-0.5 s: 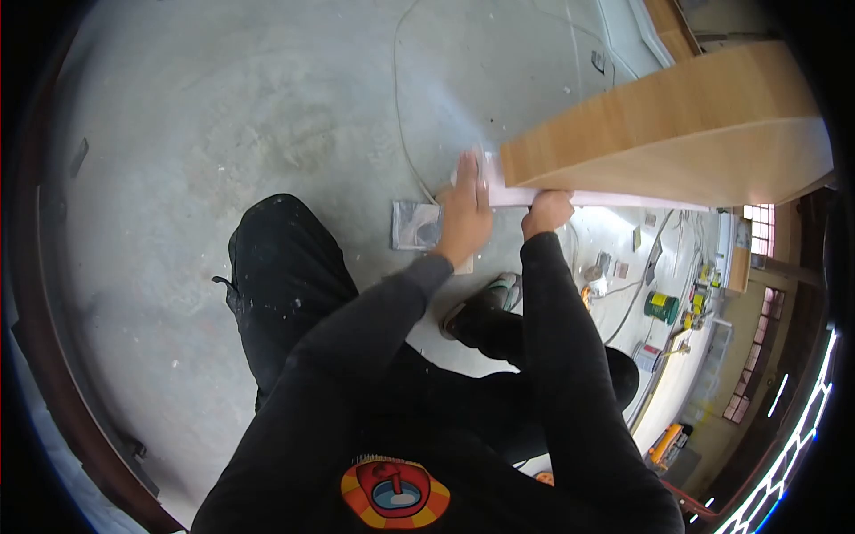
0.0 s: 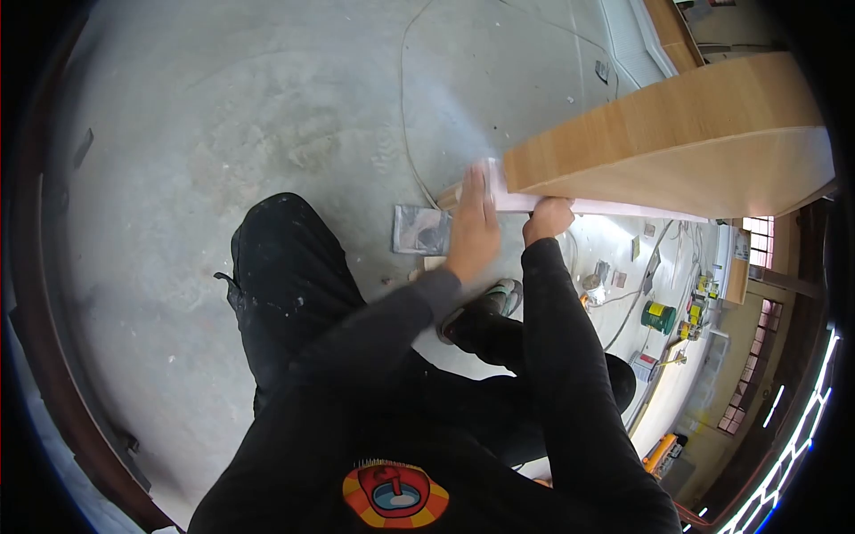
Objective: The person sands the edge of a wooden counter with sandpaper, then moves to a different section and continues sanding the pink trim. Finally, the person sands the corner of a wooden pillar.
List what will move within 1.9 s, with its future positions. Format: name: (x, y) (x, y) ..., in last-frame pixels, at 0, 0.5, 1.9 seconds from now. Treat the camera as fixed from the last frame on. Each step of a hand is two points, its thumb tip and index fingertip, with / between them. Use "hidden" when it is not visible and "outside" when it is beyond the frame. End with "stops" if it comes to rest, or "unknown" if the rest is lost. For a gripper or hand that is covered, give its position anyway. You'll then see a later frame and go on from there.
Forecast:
small piece of sandpaper: (486, 184) (492, 217) (466, 160)
left hand: (490, 201)/(475, 167) (497, 233)/(483, 199) (447, 171)/(470, 148)

